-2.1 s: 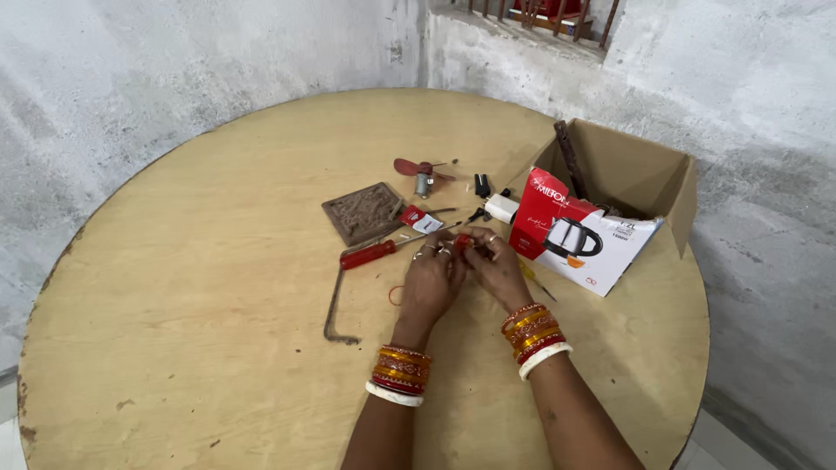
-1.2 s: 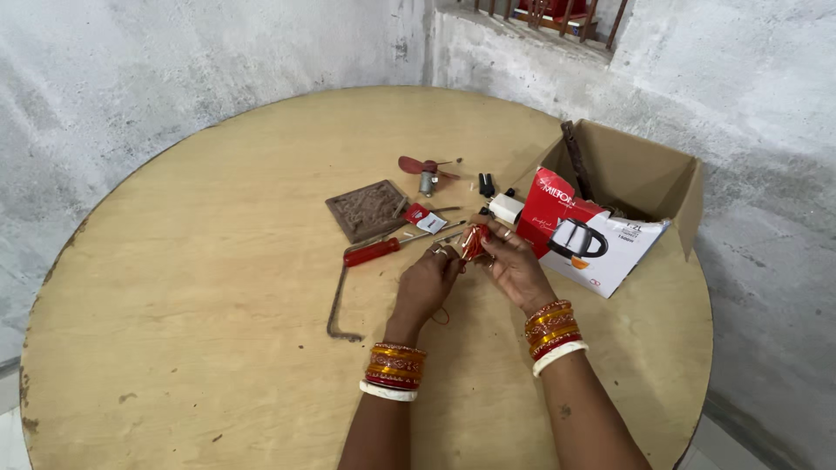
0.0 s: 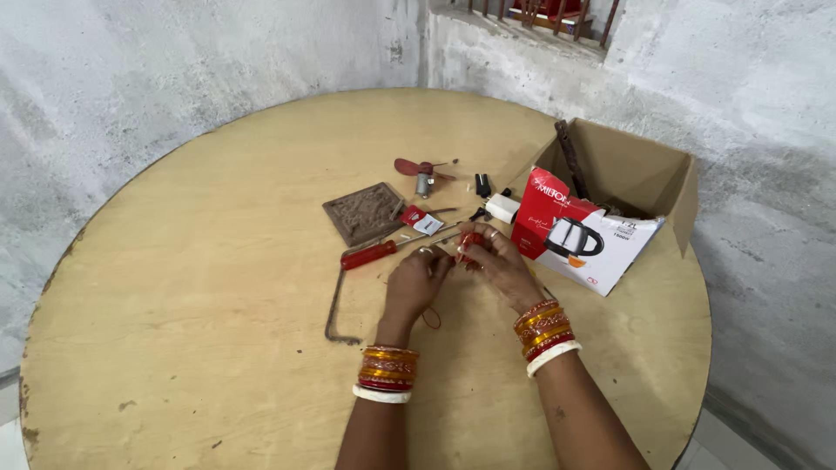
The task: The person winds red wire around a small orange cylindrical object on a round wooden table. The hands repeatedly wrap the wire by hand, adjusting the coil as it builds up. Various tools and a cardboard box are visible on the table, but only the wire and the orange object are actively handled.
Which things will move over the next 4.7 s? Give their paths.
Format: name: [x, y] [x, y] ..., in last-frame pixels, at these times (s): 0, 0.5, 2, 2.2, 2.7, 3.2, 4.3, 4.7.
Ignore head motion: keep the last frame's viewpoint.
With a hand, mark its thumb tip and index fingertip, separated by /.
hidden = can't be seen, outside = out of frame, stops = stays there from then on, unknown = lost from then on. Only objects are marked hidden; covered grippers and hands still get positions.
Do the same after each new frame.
small orange spool wound with red wire: [469, 247] [490, 240] [456, 245] [454, 244] [455, 248] [450, 249] [451, 254] [452, 257]
thin red wire: [434, 316] [453, 235] [393, 307] [389, 307] [396, 311] [428, 321] [434, 323] [437, 317]
left hand: [449, 259]/[446, 262] [425, 245]/[417, 251] [457, 255]/[443, 227] [453, 253]/[444, 226] [459, 259]/[458, 224] [457, 259]/[452, 233] [454, 259]/[439, 238] [456, 262]/[440, 241]
right hand: [469, 246]/[462, 230] [502, 235]/[494, 218] [473, 242]/[456, 227] [469, 246]/[457, 226] [471, 250]/[464, 227] [464, 252]/[463, 241] [462, 262]/[463, 245] [459, 264]/[460, 249]

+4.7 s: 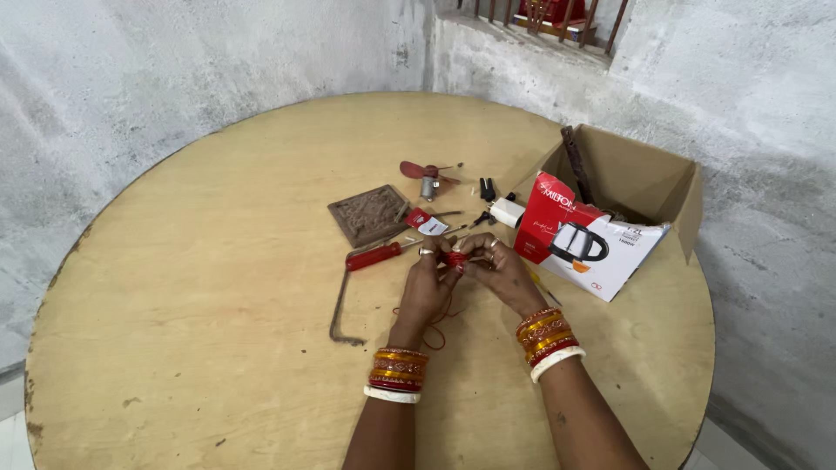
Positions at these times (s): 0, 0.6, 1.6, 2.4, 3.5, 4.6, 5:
small orange spool wound with red wire: [456, 260] [453, 262] [456, 248] [457, 260] [460, 250] [478, 242] [470, 252]
thin red wire: [440, 320] [440, 321] [442, 330] [449, 344] [460, 347] [384, 300] [375, 291]
left hand: [460, 265]/[445, 244] [459, 267]/[446, 251] [460, 260]/[445, 231] [456, 267]/[453, 248] [456, 258]/[446, 236] [460, 265]/[462, 267] [439, 255]/[441, 261]
right hand: [463, 267]/[464, 252] [464, 267]/[463, 255] [463, 256]/[462, 239] [469, 262]/[469, 251] [467, 255]/[461, 239] [489, 239]/[482, 231] [486, 243]/[471, 238]

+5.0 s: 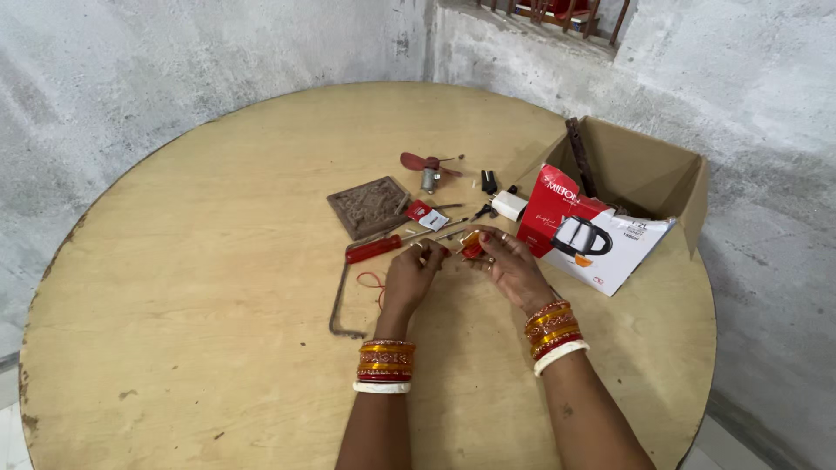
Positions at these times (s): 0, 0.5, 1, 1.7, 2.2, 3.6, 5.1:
small orange spool wound with red wire: [472, 244] [450, 279] [474, 254] [472, 245] [469, 248] [463, 240] [529, 226]
thin red wire: [375, 283] [373, 285] [462, 250] [441, 298] [437, 300] [440, 287] [435, 252]
left hand: [440, 247]/[442, 254] [447, 253]/[436, 264] [460, 252]/[460, 254] [462, 253]/[459, 261] [457, 256]/[452, 260] [451, 251]/[451, 255] [296, 238]/[311, 241]
right hand: [488, 236]/[472, 230] [454, 278]/[459, 264] [470, 257]/[473, 242] [483, 250]/[483, 236] [484, 248]/[481, 235] [472, 238]/[464, 239] [542, 218]/[526, 222]

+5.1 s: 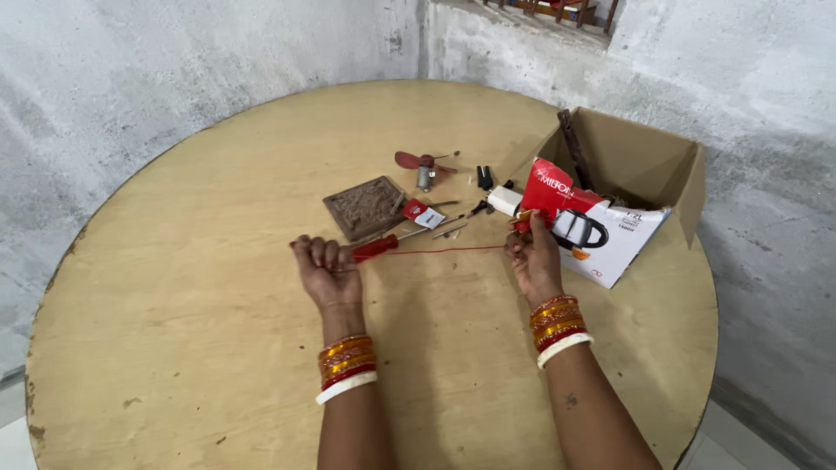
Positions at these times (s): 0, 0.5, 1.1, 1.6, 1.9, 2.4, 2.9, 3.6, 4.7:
small orange spool wound with red wire: [525, 222] [509, 224] [493, 228] [489, 231] [474, 242] [457, 272] [470, 248] stops
thin red wire: [431, 251] [464, 249] [379, 294] [373, 285] [368, 287] [368, 288] [458, 249] [450, 303] [443, 315]
left hand: [292, 241]/[307, 245] [413, 240]/[429, 243] [458, 245]/[459, 240] [457, 251]/[459, 270] [441, 245]/[446, 262] [446, 247]/[445, 263] [459, 247]/[457, 252] [460, 253]/[461, 257] [459, 259]/[456, 264]
right hand: [538, 213]/[522, 218] [522, 217]/[507, 220] [510, 219]/[489, 224] [505, 220]/[489, 223] [487, 234]/[469, 234] [460, 274]/[455, 262] [465, 258]/[469, 242] [483, 241]/[480, 226] [482, 236]/[476, 228]

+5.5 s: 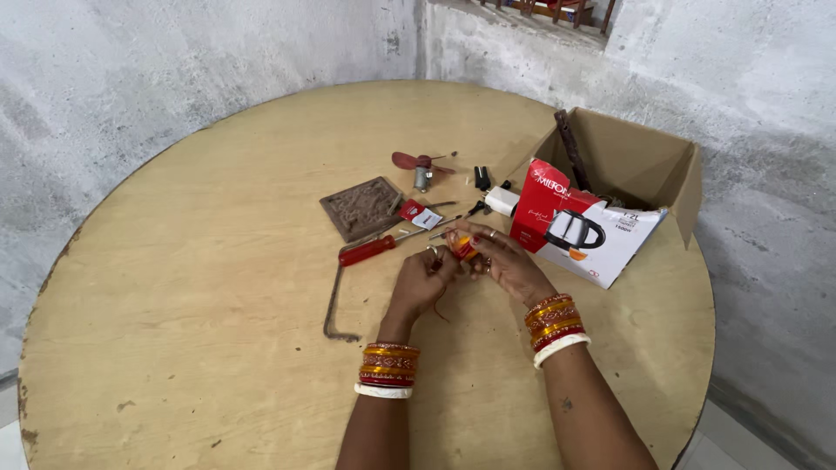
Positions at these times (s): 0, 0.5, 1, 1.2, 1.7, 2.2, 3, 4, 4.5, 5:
small orange spool wound with red wire: [464, 247] [459, 248] [461, 248] [466, 243] [459, 247] [448, 268] [447, 257] [474, 235] stops
thin red wire: [439, 312] [439, 259] [441, 268] [445, 250] [441, 255] [436, 251] [435, 255] [464, 255] [458, 253] [429, 316]
left hand: [453, 256]/[455, 270] [437, 240]/[444, 242] [439, 246]/[442, 241] [436, 247]/[435, 252] [432, 241]/[435, 241] [432, 240]/[430, 253] [432, 243]/[435, 245] [459, 254]/[460, 263] stops
right hand: [477, 243]/[460, 227] [474, 245]/[459, 234] [475, 242]/[466, 225] [478, 237]/[470, 223] [473, 241]/[466, 232] [458, 264]/[453, 252] [450, 260]/[455, 247] [482, 234]/[481, 225] [482, 237]/[480, 219] [481, 235]/[475, 220]

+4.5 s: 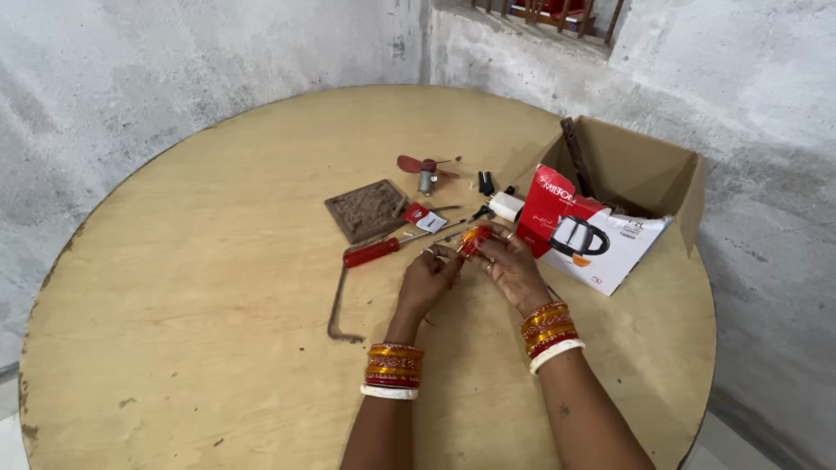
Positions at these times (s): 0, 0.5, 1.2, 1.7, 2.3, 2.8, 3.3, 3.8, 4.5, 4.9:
small orange spool wound with red wire: [474, 240] [472, 240] [466, 259] [460, 270] [458, 261] [485, 238] [484, 238] [481, 243] [454, 277] [469, 259]
thin red wire: [460, 257] [431, 320] [430, 319] [397, 265] [448, 248] [470, 272] [466, 289] [468, 290] [423, 245] [448, 252]
left hand: [458, 258]/[456, 262] [458, 259]/[458, 264] [453, 268]/[450, 269] [443, 254]/[447, 248] [434, 251]/[441, 240] [470, 260]/[469, 262] [462, 262]/[464, 269] [463, 265]/[464, 271] [436, 270]/[432, 271] [446, 258]/[445, 260]
right hand: [484, 242]/[482, 224] [483, 239]/[478, 225] [474, 250]/[458, 240] [466, 264]/[457, 254] [458, 267]/[460, 256] [485, 237]/[486, 225] [499, 234]/[492, 219] [495, 237]/[486, 227] [454, 281]/[447, 268] [464, 263]/[461, 246]

